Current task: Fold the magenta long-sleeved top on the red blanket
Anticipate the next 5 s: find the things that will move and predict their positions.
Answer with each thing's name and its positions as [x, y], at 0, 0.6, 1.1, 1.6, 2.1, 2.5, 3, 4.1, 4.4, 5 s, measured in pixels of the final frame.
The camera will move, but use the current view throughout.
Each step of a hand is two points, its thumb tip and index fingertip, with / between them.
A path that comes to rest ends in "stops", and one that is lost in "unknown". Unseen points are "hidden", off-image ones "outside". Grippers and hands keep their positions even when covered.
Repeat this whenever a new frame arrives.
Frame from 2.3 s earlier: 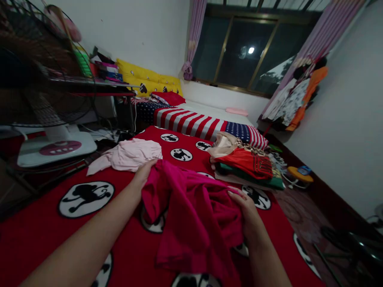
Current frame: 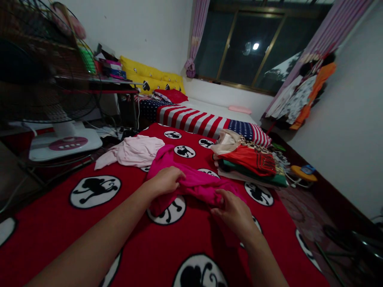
magenta top: [194, 185] [198, 175] [199, 174] [197, 217] [182, 194] [183, 190] [171, 193] [189, 222] [174, 232] [172, 234]
right hand: [217, 210]/[215, 192] [245, 182]/[246, 181] [279, 184]/[277, 181] [268, 180]/[270, 175] [241, 184]/[242, 179] [237, 188]/[237, 183] [219, 191]/[221, 181] [337, 260]/[293, 252] [229, 208]/[223, 188] [233, 213]/[233, 217]

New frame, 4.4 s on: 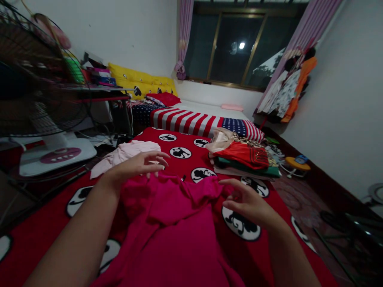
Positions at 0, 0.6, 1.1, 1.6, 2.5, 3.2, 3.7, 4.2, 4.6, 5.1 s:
magenta top: [174, 231] [172, 233] [182, 218] [185, 221] [193, 222] [187, 224] [187, 230] [180, 236] [185, 232] [186, 229]
left hand: [161, 170]/[167, 159] [162, 180]/[162, 179] [168, 160]/[165, 150] [160, 177]/[153, 173] [160, 185]/[158, 173] [147, 191]/[143, 194] [128, 191]/[124, 190] [119, 218]/[118, 218] [142, 185]/[149, 179] [162, 165]/[164, 159]
right hand: [225, 202]/[219, 184] [229, 206]/[230, 210] [226, 184]/[227, 176] [218, 195]/[220, 196] [234, 191]/[233, 177] [221, 188]/[219, 184] [260, 224]/[245, 203] [262, 260]/[252, 245] [243, 202]/[246, 207] [237, 184]/[238, 180]

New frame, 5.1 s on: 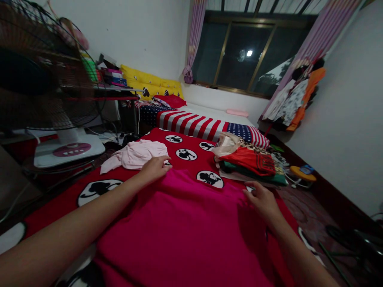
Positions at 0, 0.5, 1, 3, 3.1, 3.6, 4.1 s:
magenta top: [191, 231] [192, 219] [198, 230] [198, 230] [198, 230] [198, 226] [199, 227]
left hand: [170, 166]/[171, 160] [188, 156]/[188, 153] [180, 189]/[185, 183] [155, 211]/[156, 204] [185, 198]/[188, 195] [190, 187]/[189, 176] [194, 190]/[189, 176]
right hand: [244, 190]/[244, 185] [236, 171]/[239, 171] [246, 207]/[245, 199] outside [251, 242]/[249, 244] [243, 203]/[247, 207] [264, 198]/[264, 190]

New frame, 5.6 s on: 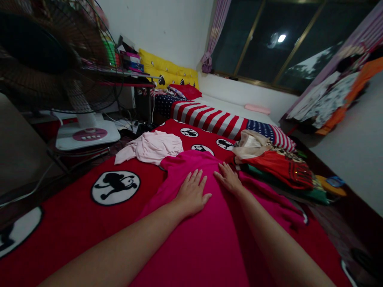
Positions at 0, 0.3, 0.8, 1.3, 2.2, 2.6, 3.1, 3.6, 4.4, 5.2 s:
magenta top: [206, 223] [206, 226] [197, 226] [205, 233] [202, 229] [210, 241] [211, 238] [210, 239] [203, 227] [198, 221]
left hand: [212, 194]/[207, 177] [210, 195]/[207, 179] [171, 160]/[165, 154] [208, 190]/[210, 189] [181, 157]/[181, 156] [219, 211]/[222, 211] [217, 206]/[218, 189] [217, 212]/[215, 199] [169, 152]/[168, 149] [179, 144]/[176, 146]
right hand: [215, 173]/[218, 165] [214, 195]/[213, 185] [217, 196]/[215, 188] [217, 196]/[215, 188] [217, 196]/[215, 188] [218, 197]/[215, 188] [225, 195]/[222, 187] [218, 196]/[216, 189] [231, 189]/[231, 183] [227, 190]/[224, 188]

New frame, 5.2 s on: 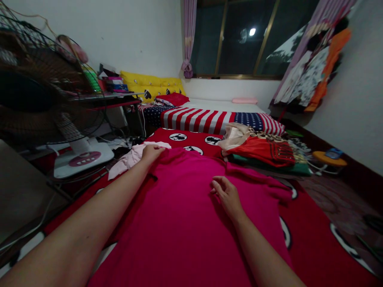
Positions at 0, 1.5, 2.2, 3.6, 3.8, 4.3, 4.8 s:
magenta top: [191, 215] [187, 224] [182, 228] [185, 228] [195, 235] [216, 229] [216, 220]
left hand: [166, 149]/[163, 152] [138, 204]/[137, 201] [129, 224]/[121, 231] [118, 260]/[108, 262] [133, 263]/[126, 264] outside outside
right hand: [213, 180]/[212, 179] [211, 184]/[210, 184] [209, 186]/[210, 184] [170, 154]/[171, 154] [184, 153]/[185, 152] [211, 166]/[212, 165] [206, 167]/[205, 162]

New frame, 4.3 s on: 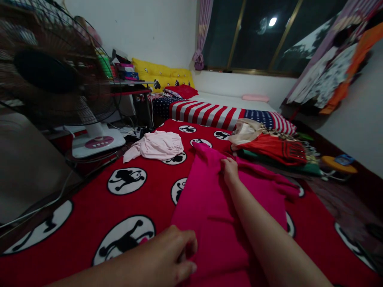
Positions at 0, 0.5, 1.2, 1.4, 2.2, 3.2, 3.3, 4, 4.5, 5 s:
magenta top: [224, 215] [227, 206] [222, 206] [221, 205] [223, 206] [226, 203] [225, 206] [228, 220] [224, 218] [226, 226]
left hand: [193, 270]/[194, 261] outside [212, 184]/[212, 166] [213, 184]/[212, 169] stops
right hand: [220, 159]/[222, 158] [216, 160]/[215, 155] [224, 168]/[231, 157] [226, 166]/[233, 155] [221, 153]/[223, 155] [207, 146]/[208, 144] [208, 146]/[210, 141] [285, 179]/[287, 175] [253, 162]/[252, 157] [279, 187]/[285, 188]

